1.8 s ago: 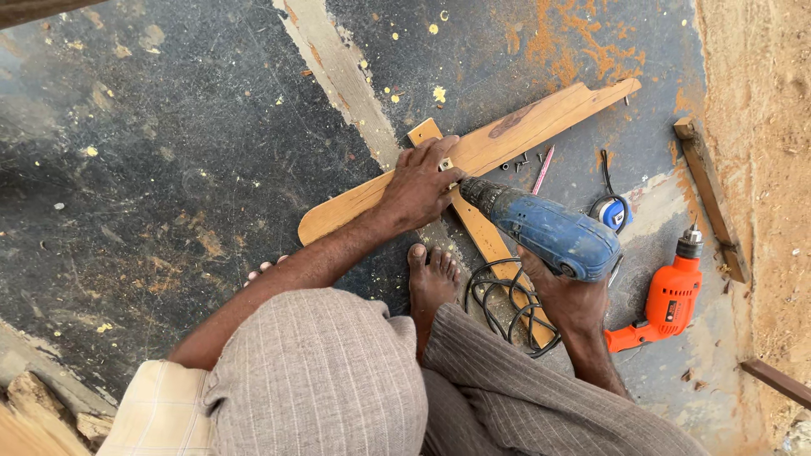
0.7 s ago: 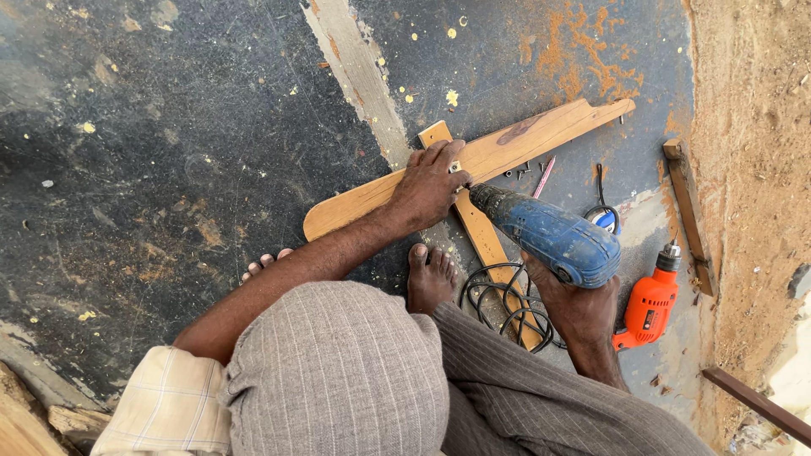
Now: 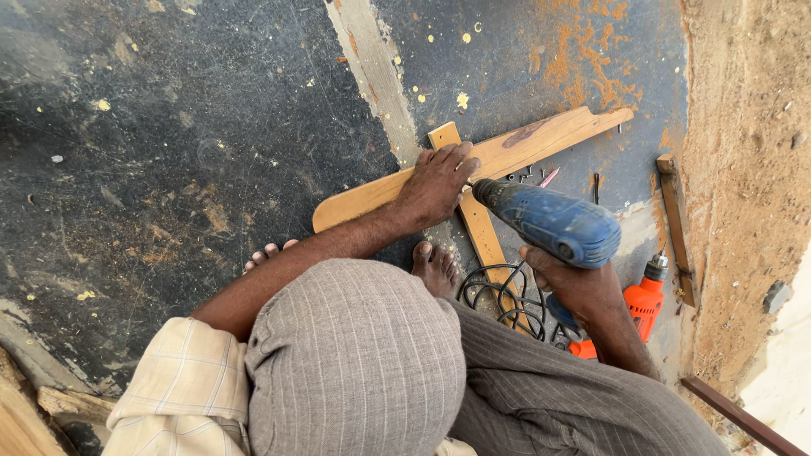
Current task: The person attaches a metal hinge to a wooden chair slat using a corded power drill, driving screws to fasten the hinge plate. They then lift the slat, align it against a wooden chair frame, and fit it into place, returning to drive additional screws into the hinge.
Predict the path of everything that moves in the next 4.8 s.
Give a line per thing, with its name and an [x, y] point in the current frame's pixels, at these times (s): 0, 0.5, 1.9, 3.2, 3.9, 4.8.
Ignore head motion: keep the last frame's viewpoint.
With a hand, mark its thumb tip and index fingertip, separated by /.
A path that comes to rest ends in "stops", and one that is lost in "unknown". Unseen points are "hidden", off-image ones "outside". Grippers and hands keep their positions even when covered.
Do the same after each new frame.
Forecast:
blue corded power drill: [555, 224] [551, 220] [551, 205] [593, 230] [553, 302] [549, 301]
wide wooden slat with rounded end: [482, 162] [484, 158] [488, 156] [479, 146] stops
small brass hinge: [466, 187] hidden [463, 181] [462, 181] [442, 182] [429, 190]
left hand: [457, 196]/[474, 161] [458, 194]/[472, 161] [452, 174]/[466, 161] [466, 173]/[457, 169] [442, 186]/[436, 170] [434, 197]/[419, 178]
right hand: [523, 250]/[531, 246] [519, 249]/[529, 239] [521, 232]/[529, 225] [558, 255]/[554, 239] [530, 321]/[531, 299] [525, 319]/[524, 297]

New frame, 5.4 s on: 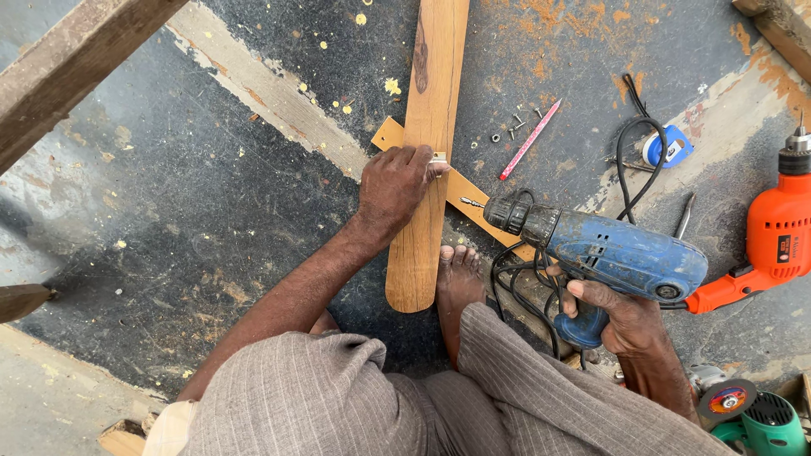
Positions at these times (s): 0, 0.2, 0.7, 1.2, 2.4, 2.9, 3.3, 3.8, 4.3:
blue corded power drill: [606, 252] [609, 250] [608, 249] [609, 251] [617, 232] [579, 168] [555, 169] [566, 150] [565, 156]
small metal screw: hidden hidden hidden [381, 179] [458, 174] hidden hidden hidden hidden
left hand: [439, 171]/[425, 156] [446, 174]/[427, 160] [449, 170]/[427, 157] [393, 182]/[400, 178] [462, 164]/[447, 173] [447, 127]/[459, 145] [451, 132]/[453, 127] [435, 161]/[429, 133] [436, 157]/[425, 136]
right hand: [577, 287]/[573, 258] [580, 283]/[577, 252] [577, 281]/[576, 258] [573, 283]/[577, 258] [581, 273]/[596, 234] [553, 216]/[558, 174] [539, 215]/[547, 174] [550, 202]/[552, 159] [549, 208]/[553, 164]

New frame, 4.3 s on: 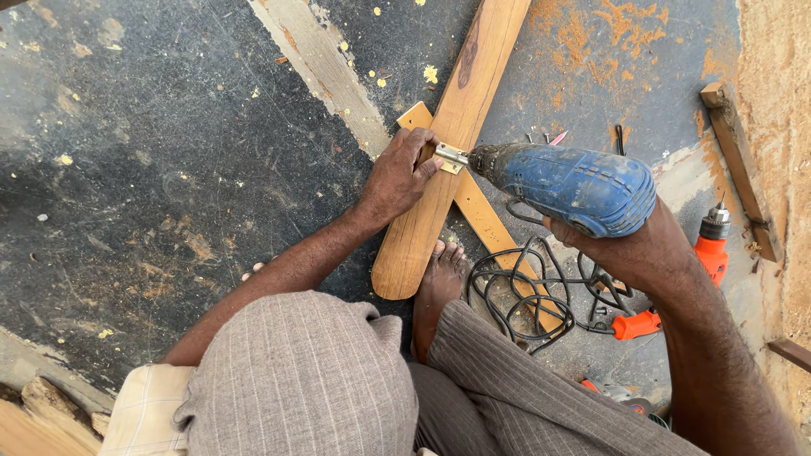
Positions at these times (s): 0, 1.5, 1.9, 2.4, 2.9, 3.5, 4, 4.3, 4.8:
blue corded power drill: [570, 186] [566, 181] [677, 224] [572, 292] [563, 279] [552, 277] [548, 299] [515, 306] [538, 302]
small metal screw: hidden hidden hidden hidden hidden hidden hidden [409, 223] [424, 206]
left hand: [439, 162]/[432, 140] [452, 154]/[447, 133] [443, 161]/[434, 136] [378, 154]/[377, 146] [375, 182]/[382, 181] [384, 208]/[389, 207] [400, 188]/[403, 185] [412, 198]/[421, 199] [416, 188]/[426, 185]
right hand: [549, 227]/[556, 191] [547, 221]/[554, 191] [629, 262]/[635, 220] [554, 320]/[546, 294] [551, 300]/[536, 280] [536, 299]/[519, 279] [516, 316]/[515, 292] [488, 331]/[501, 300] [501, 317]/[503, 299]

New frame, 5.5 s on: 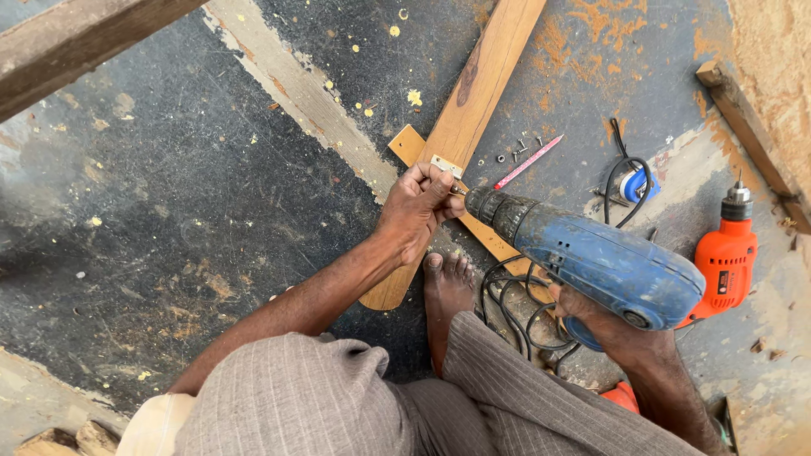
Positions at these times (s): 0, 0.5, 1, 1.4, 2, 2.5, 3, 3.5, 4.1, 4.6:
blue corded power drill: [596, 263] [524, 278] [520, 245] [515, 228] [502, 196] [505, 197] [507, 200] [504, 196] [524, 188] [630, 250]
wide wooden slat with rounded end: [456, 132] [456, 132] [456, 132] [456, 132] [461, 128] [465, 125] [466, 130] [465, 129] [471, 124] [455, 135]
left hand: [446, 177]/[442, 182] [449, 174]/[457, 173] [452, 177]/[457, 169] [453, 176]/[459, 168] [461, 201]/[427, 152] [468, 198]/[434, 150] [468, 201]/[436, 153] [468, 202]/[434, 153] [459, 201]/[426, 147] [419, 175]/[433, 139]
right hand: [558, 296]/[565, 269] [535, 306]/[542, 250] [538, 283]/[538, 224] [538, 263]/[543, 230] [546, 219]/[561, 185] [556, 221]/[571, 192] [552, 228]/[567, 197] [553, 222]/[568, 196] [563, 214]/[577, 178] [626, 258]/[606, 242]

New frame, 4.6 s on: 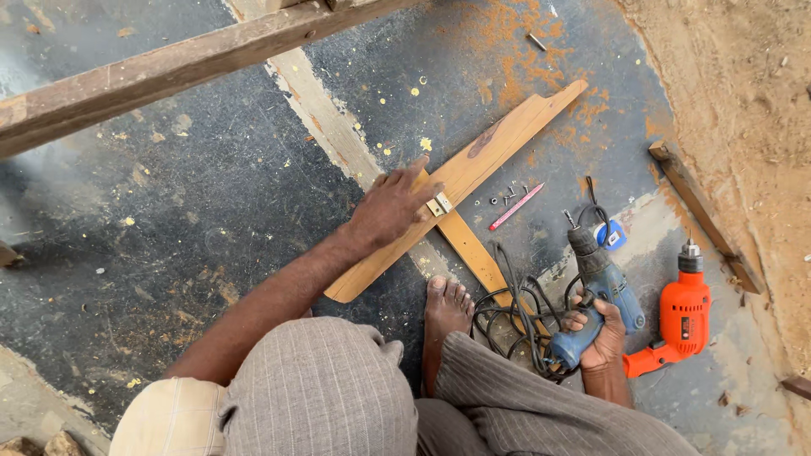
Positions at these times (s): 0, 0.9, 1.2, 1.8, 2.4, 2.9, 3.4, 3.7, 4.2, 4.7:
wide wooden slat with rounded end: [456, 180] [456, 178] [478, 169] outside outside outside outside outside outside outside
long metal bolt: hidden hidden hidden hidden hidden [517, 171] [505, 24] outside outside outside
left hand: [421, 214]/[436, 184] [368, 238]/[349, 217] [283, 253]/[277, 249] outside [95, 275]/outside [284, 303]/[257, 302] outside outside outside outside
right hand: [599, 302]/[582, 288] [565, 264]/[551, 264] [594, 164]/[550, 120] outside outside [513, 157]/[516, 155] [486, 3]/outside outside outside outside

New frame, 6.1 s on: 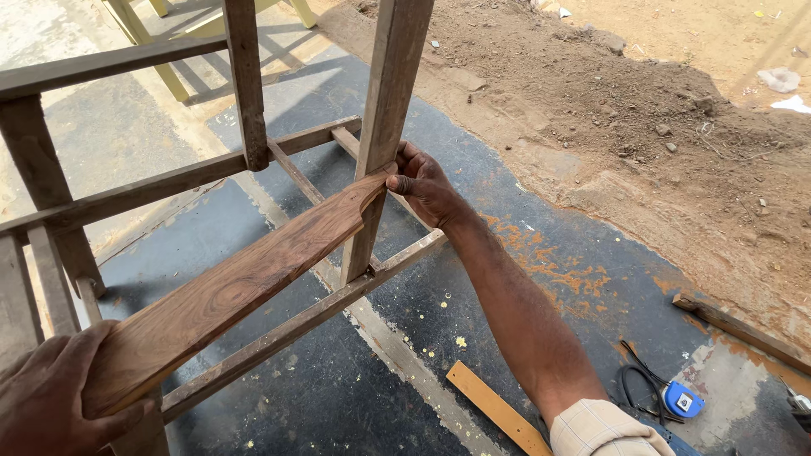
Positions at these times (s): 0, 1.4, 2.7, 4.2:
wide wooden slat with rounded end: [228, 289] outside outside [228, 93]
small brass hinge: hidden hidden outside [125, 114]
left hand: [148, 406]/[109, 320] [104, 398]/outside outside [120, 117]/[37, 60]
right hand: [393, 183]/[381, 145] outside [518, 46]/[493, 38] [146, 117]/[154, 124]

